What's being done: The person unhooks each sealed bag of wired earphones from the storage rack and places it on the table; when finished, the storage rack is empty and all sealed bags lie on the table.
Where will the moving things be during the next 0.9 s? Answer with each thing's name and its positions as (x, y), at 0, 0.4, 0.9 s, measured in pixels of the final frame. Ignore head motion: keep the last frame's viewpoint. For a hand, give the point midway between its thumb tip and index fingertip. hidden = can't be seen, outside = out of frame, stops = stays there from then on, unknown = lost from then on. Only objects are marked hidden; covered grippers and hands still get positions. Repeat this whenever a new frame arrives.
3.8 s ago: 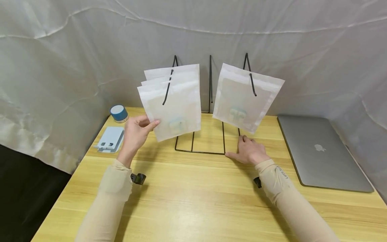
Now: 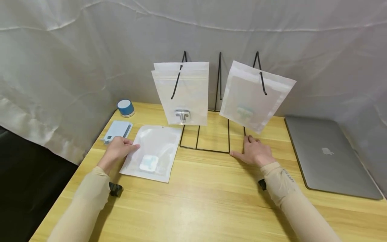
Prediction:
sealed bag of light blue earphones: (152, 152) (153, 146) (153, 143)
left hand: (137, 149) (139, 143) (140, 138)

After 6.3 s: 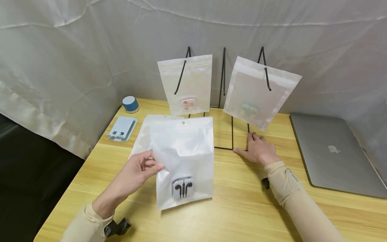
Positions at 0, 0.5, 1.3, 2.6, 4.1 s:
sealed bag of black earphones: (184, 162) (182, 190) (170, 211) (162, 206) (162, 206)
left hand: (163, 167) (164, 185) (153, 204) (138, 161) (175, 93)

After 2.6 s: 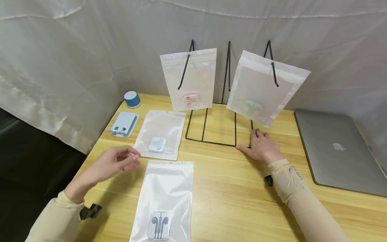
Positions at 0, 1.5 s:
left hand: (141, 158) (177, 89)

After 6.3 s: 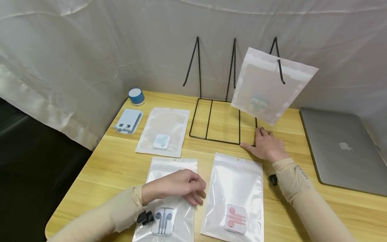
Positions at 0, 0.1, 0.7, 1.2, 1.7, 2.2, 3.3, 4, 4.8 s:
sealed bag of mint green earphones: (270, 85) (270, 85) (270, 85) (270, 85) (270, 85) (270, 85) (270, 94) (275, 108) (295, 130)
left hand: (206, 187) (207, 182) (200, 132) (198, 132) (197, 136) stops

